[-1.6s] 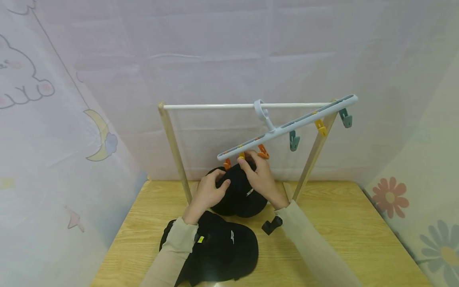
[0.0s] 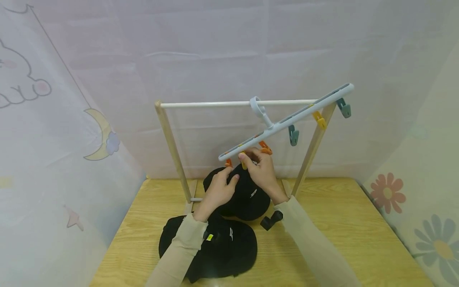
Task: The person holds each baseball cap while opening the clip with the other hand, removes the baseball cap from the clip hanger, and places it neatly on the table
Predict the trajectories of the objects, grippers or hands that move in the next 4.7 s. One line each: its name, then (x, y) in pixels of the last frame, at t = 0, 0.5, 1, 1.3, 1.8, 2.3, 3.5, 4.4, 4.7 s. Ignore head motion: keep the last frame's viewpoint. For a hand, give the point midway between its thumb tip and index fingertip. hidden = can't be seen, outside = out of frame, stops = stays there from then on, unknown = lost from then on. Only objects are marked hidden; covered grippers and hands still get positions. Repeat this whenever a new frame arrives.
dark baseball cap with white logo: (246, 195) (246, 197) (246, 200) (247, 203) (249, 208) (250, 209) (252, 209) (254, 215) (255, 217)
left hand: (243, 177) (245, 177) (246, 180) (248, 182) (250, 183) (249, 183) (247, 185) (249, 196) (246, 200)
right hand: (244, 154) (244, 153) (245, 153) (244, 154) (242, 155) (245, 158) (276, 199) (281, 224) (283, 224)

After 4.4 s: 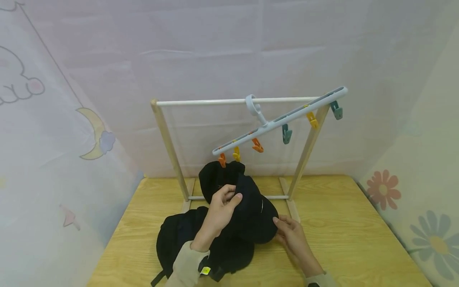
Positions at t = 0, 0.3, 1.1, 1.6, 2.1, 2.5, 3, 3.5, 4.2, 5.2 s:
dark baseball cap with white logo: (251, 212) (252, 215) (246, 226) (241, 231) (237, 233) stops
left hand: (246, 194) (243, 197) (232, 209) (227, 213) (222, 218) (220, 220) (220, 222) (221, 223) (218, 219) (211, 205)
right hand: (278, 221) (280, 221) (278, 227) (273, 228) (269, 229) (267, 228) (265, 228) (266, 231) (268, 226) (262, 205)

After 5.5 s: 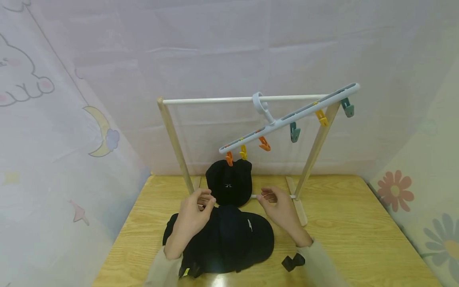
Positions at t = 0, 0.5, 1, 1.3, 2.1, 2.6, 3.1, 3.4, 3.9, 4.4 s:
left hand: (218, 198) (220, 187) (220, 184) (220, 180) (223, 167) (223, 162) (227, 162) stops
right hand: (264, 195) (254, 184) (250, 178) (248, 174) (241, 168) (237, 164) (233, 158) (231, 156) stops

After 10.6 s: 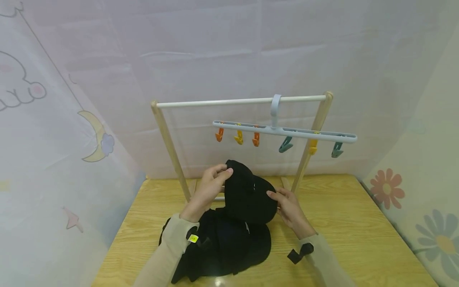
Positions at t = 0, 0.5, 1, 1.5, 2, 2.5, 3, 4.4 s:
black baseball cap with small emblem: (248, 195) (258, 201) (260, 202) (267, 209) (268, 214) (266, 221) (263, 227) (263, 235)
left hand: (236, 169) (245, 174) (249, 181) (248, 187) (249, 192) (248, 199) (244, 205) (245, 221)
right hand: (273, 192) (282, 194) (285, 196) (295, 202) (296, 208) (295, 215) (293, 217) (293, 223)

